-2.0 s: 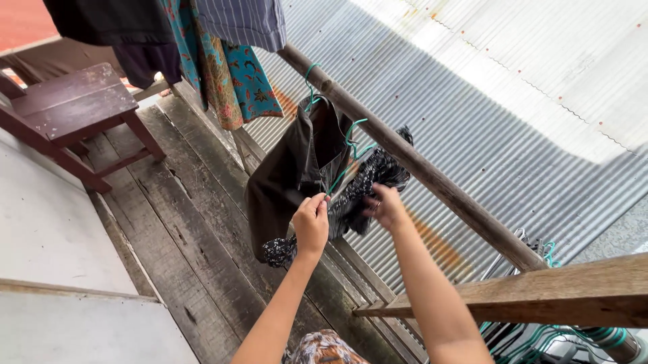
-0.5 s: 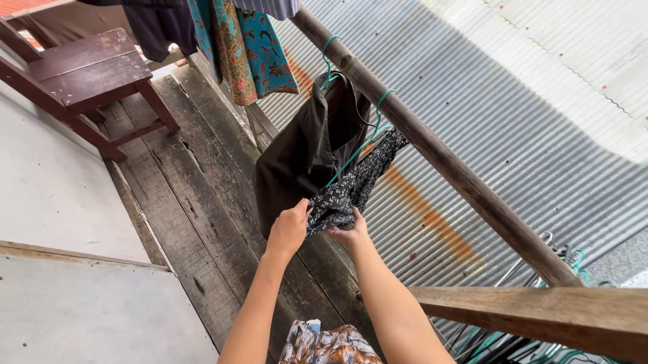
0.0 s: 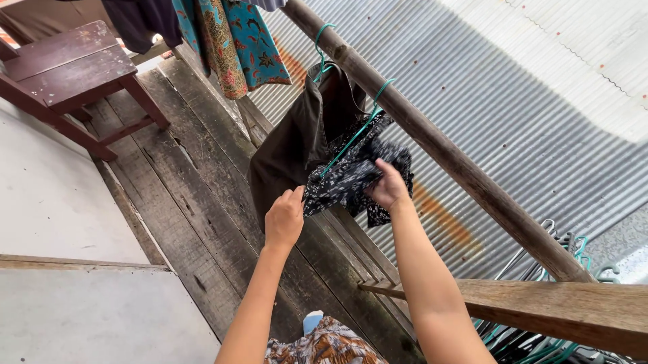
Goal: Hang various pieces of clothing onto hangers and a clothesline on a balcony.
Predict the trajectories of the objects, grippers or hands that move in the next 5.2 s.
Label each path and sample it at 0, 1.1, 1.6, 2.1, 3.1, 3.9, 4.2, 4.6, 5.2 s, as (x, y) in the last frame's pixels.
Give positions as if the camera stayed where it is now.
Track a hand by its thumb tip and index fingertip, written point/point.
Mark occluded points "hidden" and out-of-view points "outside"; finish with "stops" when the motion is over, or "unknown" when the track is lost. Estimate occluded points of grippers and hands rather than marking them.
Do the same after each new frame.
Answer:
black-and-white patterned garment: (354, 180) (343, 199) (384, 231) stops
left hand: (303, 202)/(303, 187) (300, 262)/(298, 250) outside outside outside outside outside outside outside
right hand: (376, 160)/(371, 159) (359, 233)/(355, 216) outside/(450, 357) outside outside outside outside unknown

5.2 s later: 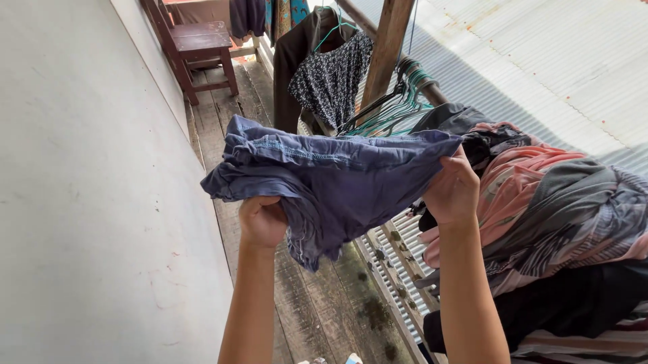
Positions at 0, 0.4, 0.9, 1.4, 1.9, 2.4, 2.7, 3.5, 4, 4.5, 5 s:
blue-purple shirt: (329, 182) (316, 201) (313, 204) (327, 215) (324, 207) (312, 214) (319, 213) (329, 211) (326, 235) (351, 229) (344, 232)
left hand: (272, 197)/(272, 176) (274, 169)/(298, 159) (247, 165)/(258, 164) (322, 192)/(294, 209) (214, 163)/(225, 158) (281, 152)/(289, 146) (264, 170)/(269, 167) (312, 148)/(327, 146) (333, 222)/(303, 172) (337, 226)/(306, 189) (317, 219)/(318, 179)
right hand: (445, 157)/(437, 129) (343, 206)/(343, 180) (362, 163)/(352, 160) (348, 173)/(339, 173) (449, 165)/(434, 161) (342, 191)/(336, 194) (354, 160)/(343, 159) (342, 239)/(357, 209) (359, 178)/(340, 181) (370, 231)/(367, 195) (369, 219)/(370, 209)

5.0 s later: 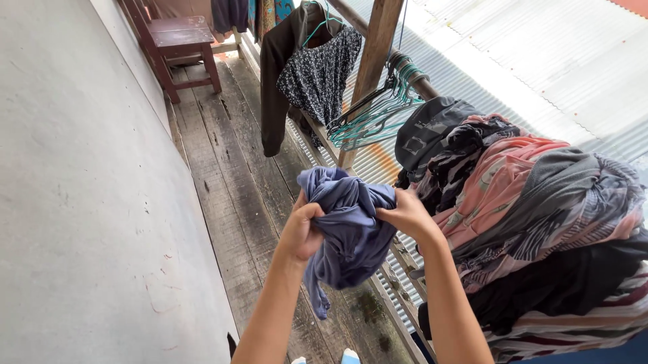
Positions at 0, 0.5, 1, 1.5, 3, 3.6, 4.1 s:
blue-purple shirt: (346, 224) (347, 212) (338, 232) (335, 216) (338, 216) (318, 201) (349, 198)
left hand: (323, 212)/(321, 173) (353, 218)/(315, 171) (335, 190)/(325, 179) (354, 198)/(343, 177) (314, 187)/(306, 176) (307, 153)/(295, 136) (309, 166)/(308, 160)
right hand: (372, 211)/(371, 201) (381, 167)/(373, 167) (365, 197)/(365, 193) (361, 239)/(361, 226) (428, 147)/(423, 137) (337, 234)/(330, 201) (404, 142)/(391, 140)

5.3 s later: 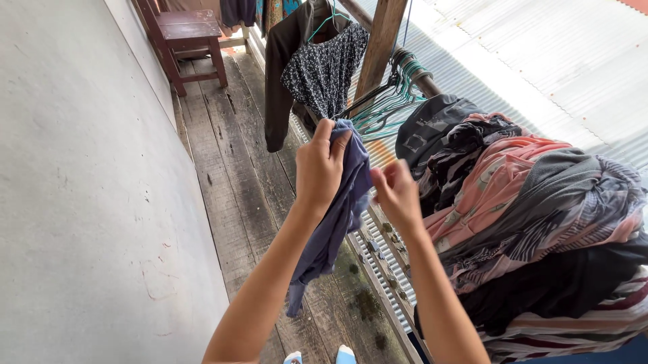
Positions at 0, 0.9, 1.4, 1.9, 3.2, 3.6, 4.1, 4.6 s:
blue-purple shirt: (339, 207) (350, 205) (352, 215) (322, 224) (338, 202) (340, 206) (315, 197) (329, 201)
left hand: (348, 129)/(340, 137) (324, 185)/(320, 181) (349, 174)/(358, 183) (330, 169)/(325, 160) (367, 188)/(337, 173) (328, 162)/(324, 157) (325, 165)/(319, 165) (354, 191)/(332, 184)
right hand: (371, 175)/(386, 178) (392, 139)/(366, 139) (390, 151)/(384, 152) (367, 180)/(361, 185) (355, 163)/(361, 155) (370, 205)/(370, 173) (351, 220)/(348, 210) (363, 183)/(363, 170)

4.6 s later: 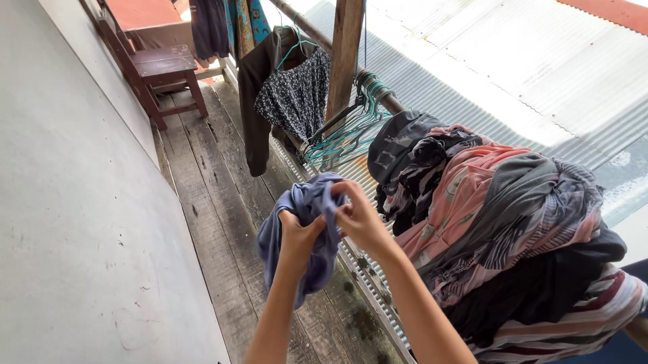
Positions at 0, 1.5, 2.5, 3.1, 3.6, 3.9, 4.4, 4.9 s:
blue-purple shirt: (302, 227) (321, 234) (329, 228) (316, 224) (311, 220) (303, 222) (308, 223) (295, 223)
left hand: (325, 215)/(304, 210) (312, 208)/(316, 202) (318, 192)/(322, 190) (291, 197)/(297, 190) (283, 198)/(283, 186) (283, 206)/(282, 196) (301, 211)/(296, 192) (288, 206)/(272, 191)
right hand: (332, 206)/(331, 193) (340, 239)/(340, 226) (341, 211)/(342, 194) (338, 206)/(333, 196) (347, 204)/(348, 204) (383, 187)/(387, 175) (331, 223)/(326, 205) (385, 178)/(389, 173)

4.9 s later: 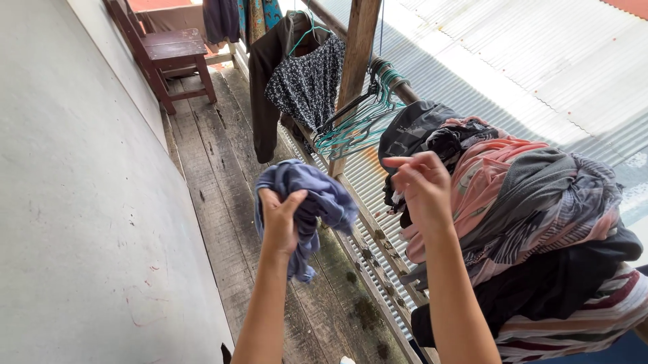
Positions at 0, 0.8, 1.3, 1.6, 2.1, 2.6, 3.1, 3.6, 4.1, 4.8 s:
blue-purple shirt: (306, 207) (335, 241) (340, 205) (320, 174) (292, 159) (287, 170) (293, 154) (282, 167) (270, 176) (268, 195)
gray plastic hanger: hidden hidden hidden hidden hidden (362, 133) (362, 133) (358, 139) (353, 129) (335, 157)
left hand: (300, 190)/(284, 174) (333, 164)/(330, 178) (317, 185)/(314, 170) (298, 161)/(289, 158) (260, 153)/(261, 150) (259, 129)/(260, 130) (282, 129)/(288, 130) (291, 136)/(295, 141) (273, 139)/(277, 147) (273, 144)/(268, 146)
right hand: (399, 167)/(404, 162) (339, 187)/(338, 163) (346, 139)/(336, 136) (337, 114)/(330, 109) (337, 108)/(339, 97) (348, 141)/(353, 144) (340, 134)/(359, 136) (353, 125)/(352, 130) (336, 129)/(337, 131) (293, 159)/(292, 163)

